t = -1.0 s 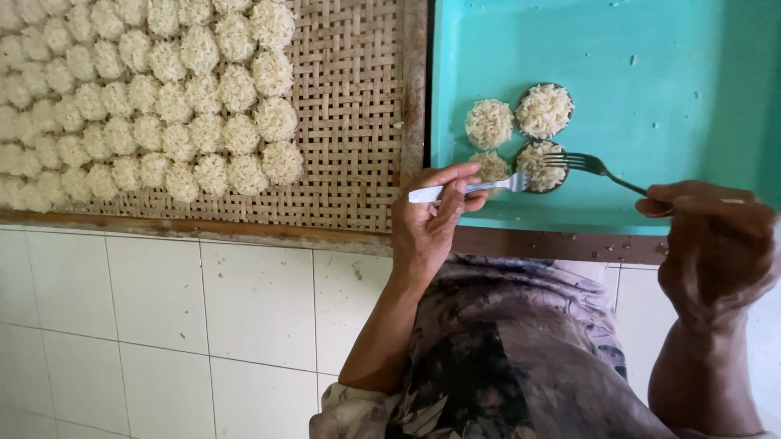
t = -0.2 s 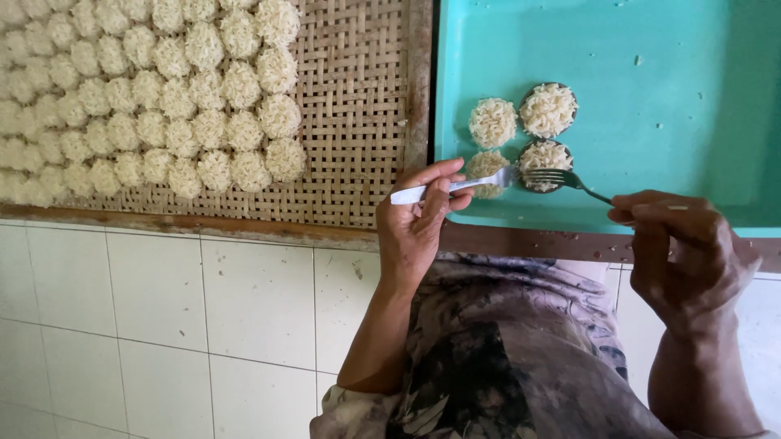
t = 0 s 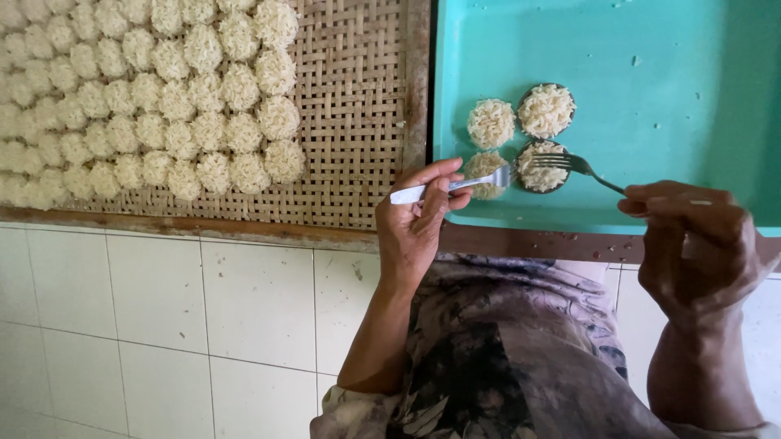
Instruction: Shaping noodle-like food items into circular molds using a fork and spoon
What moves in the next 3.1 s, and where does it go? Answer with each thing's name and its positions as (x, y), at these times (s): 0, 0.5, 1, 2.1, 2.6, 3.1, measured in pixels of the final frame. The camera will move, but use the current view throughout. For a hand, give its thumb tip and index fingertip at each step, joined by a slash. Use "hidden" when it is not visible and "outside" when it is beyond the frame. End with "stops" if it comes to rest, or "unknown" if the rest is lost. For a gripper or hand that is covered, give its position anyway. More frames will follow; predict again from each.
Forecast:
white-handled fork: (453, 185) (480, 178) (479, 176) (463, 177) stops
dark metal fork: (604, 182) (628, 168) (637, 175) (614, 176) (601, 177) (592, 175)
left hand: (449, 188)/(454, 164) (481, 176)/(486, 154) (479, 175)/(483, 153) (462, 178)/(467, 154) (462, 179)/(472, 157) (458, 181)/(466, 159)
right hand: (648, 204)/(670, 204) (702, 183)/(721, 186) (725, 198)/(728, 190) (662, 200)/(686, 196) (644, 191)/(657, 195) (634, 185)/(640, 188)

